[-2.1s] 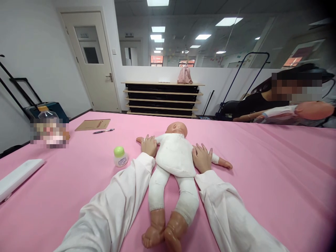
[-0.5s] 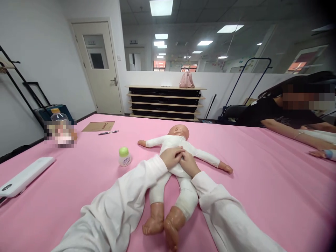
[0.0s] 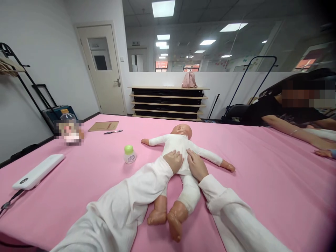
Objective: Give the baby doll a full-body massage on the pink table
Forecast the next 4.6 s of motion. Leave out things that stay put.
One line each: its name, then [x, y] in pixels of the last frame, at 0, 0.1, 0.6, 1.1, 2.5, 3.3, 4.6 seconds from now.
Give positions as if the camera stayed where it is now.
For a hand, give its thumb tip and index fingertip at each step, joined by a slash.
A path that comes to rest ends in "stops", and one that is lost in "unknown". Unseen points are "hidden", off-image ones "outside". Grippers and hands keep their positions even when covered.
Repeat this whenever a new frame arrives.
left hand: [183, 158]/[182, 154] [187, 163]/[188, 161] [184, 163]/[189, 161] [184, 156]/[187, 150] [173, 154]/[175, 148] [172, 154]/[175, 148] [178, 155]/[179, 149]
right hand: [186, 154]/[184, 149] [183, 149]/[177, 147] [177, 143]/[174, 137] [186, 159]/[184, 151] [177, 156]/[177, 146] [178, 156]/[177, 146] [180, 155]/[177, 148]

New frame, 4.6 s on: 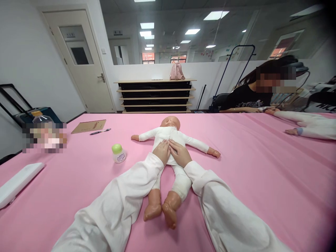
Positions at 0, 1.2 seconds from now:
right hand: [170, 148]/[167, 141] [173, 191]/[165, 186]

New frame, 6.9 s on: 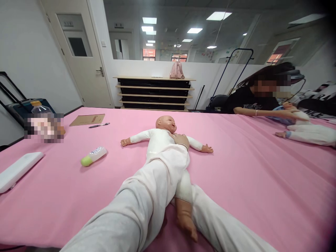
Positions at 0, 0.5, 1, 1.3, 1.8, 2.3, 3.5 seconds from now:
left hand: [184, 140]/[182, 138] [169, 160]/[172, 151] [157, 140]/[154, 134] stops

